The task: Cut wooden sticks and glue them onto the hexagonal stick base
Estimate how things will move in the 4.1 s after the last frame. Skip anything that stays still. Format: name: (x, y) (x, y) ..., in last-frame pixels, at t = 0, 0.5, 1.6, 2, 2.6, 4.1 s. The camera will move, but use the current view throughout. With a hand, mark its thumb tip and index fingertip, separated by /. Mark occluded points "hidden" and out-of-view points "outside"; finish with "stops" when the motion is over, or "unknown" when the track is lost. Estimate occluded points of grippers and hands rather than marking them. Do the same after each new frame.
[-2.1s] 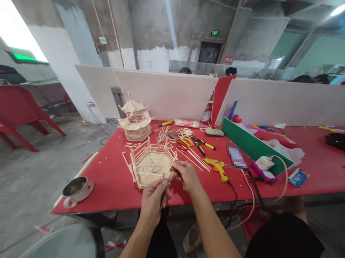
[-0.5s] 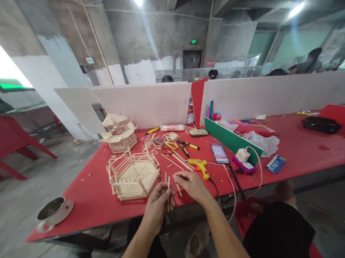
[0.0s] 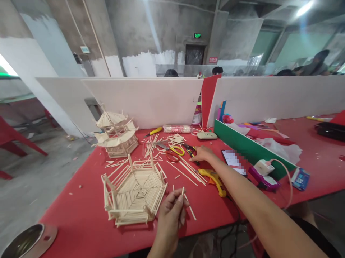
yellow and black cutting snips: (191, 150) (205, 141) (195, 257) outside (187, 257) (182, 157)
short wooden stick: (181, 201) (180, 197) (176, 241) (178, 243) (172, 245) (161, 171)
left hand: (184, 194)/(184, 191) (183, 196)/(182, 191) (185, 246)/(185, 256) (186, 249)/outside (179, 255)/outside (121, 220)/(119, 205)
right hand: (190, 161)/(196, 152) (211, 152)/(210, 137) outside/(194, 231) outside/(193, 235) outside/(185, 236) (160, 163)/(159, 171)

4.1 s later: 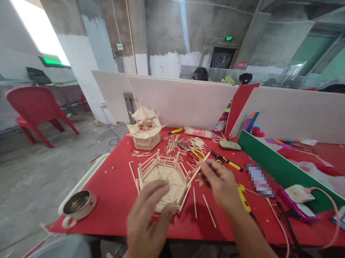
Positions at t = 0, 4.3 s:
short wooden stick: (198, 169) (153, 191)
right hand: (200, 162)/(195, 168) (152, 198)/(155, 197)

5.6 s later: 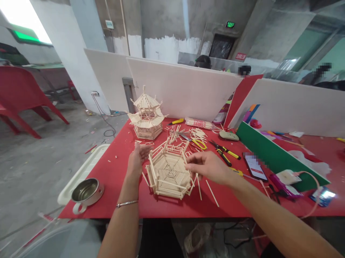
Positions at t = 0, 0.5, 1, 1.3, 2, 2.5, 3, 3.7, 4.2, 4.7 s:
yellow and black cutting snips: (223, 152) (223, 152) (223, 152) (223, 152) (224, 142) (272, 210) (241, 218) (234, 219) (233, 218) (232, 224)
short wooden stick: (190, 171) (198, 182) (212, 196) (233, 197) (220, 181) (237, 185) (243, 204) (237, 208) (236, 207) (237, 216)
right hand: (186, 167)/(185, 167) (200, 175)/(199, 178) (216, 186)/(210, 188) (238, 199)/(229, 204) (230, 151)/(231, 143) (292, 231)/(256, 212) outside/(240, 205) outside/(237, 205) outside/(236, 206) (241, 257)/(237, 212)

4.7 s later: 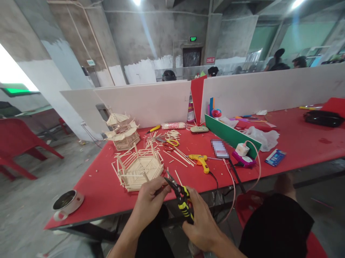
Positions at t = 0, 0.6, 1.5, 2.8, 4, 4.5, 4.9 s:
yellow and black cutting snips: (182, 199) (183, 200) (180, 180) (182, 183) stops
short wooden stick: (164, 186) (163, 187) (164, 194) (149, 168) (155, 171) (130, 157) (124, 173)
left hand: (171, 185)/(171, 193) (169, 184)/(166, 199) (162, 185)/(164, 186) (147, 176)/(148, 174) (137, 186)/(139, 184) (122, 186)/(124, 187) (126, 180)/(133, 185)
right hand: (189, 222)/(185, 188) (191, 223)/(184, 191) (175, 187)/(180, 173) (147, 163)/(151, 167) (154, 167)/(155, 172) (130, 162)/(132, 165) (124, 173)/(128, 177)

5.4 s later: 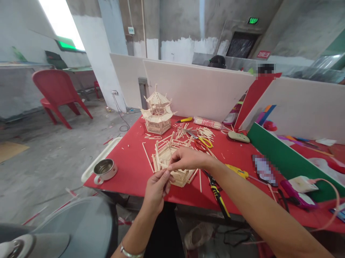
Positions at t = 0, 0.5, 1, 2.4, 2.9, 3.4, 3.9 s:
short wooden stick: (167, 170) (168, 171) (158, 149) (154, 149) (160, 148) (158, 149) (158, 150)
left hand: (170, 170)/(172, 177) (170, 170)/(172, 174) (154, 159)/(154, 164) (156, 158)/(156, 166) (153, 158)/(154, 164) stops
right hand: (171, 169)/(174, 173) (170, 170)/(174, 172) (160, 146)/(166, 149) (151, 146)/(159, 151) (168, 138)/(169, 139) (164, 134)/(166, 137) (165, 136)/(166, 138)

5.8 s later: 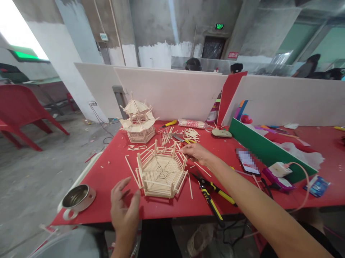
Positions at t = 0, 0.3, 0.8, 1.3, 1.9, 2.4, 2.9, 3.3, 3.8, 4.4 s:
short wooden stick: (184, 152) (198, 158) (200, 199) (202, 195) (179, 167) (185, 173) (167, 184) stops
left hand: (139, 189)/(131, 179) (150, 189)/(139, 179) (147, 175)/(145, 170) (141, 161)/(136, 152) (138, 198)/(133, 185) (175, 179)/(168, 169) (163, 189)/(161, 180) stops
right hand: (179, 151)/(183, 152) (195, 156)/(197, 158) (204, 204)/(202, 207) (204, 200)/(202, 202) (176, 163)/(178, 166) (185, 169)/(184, 171) (173, 176)/(174, 183) stops

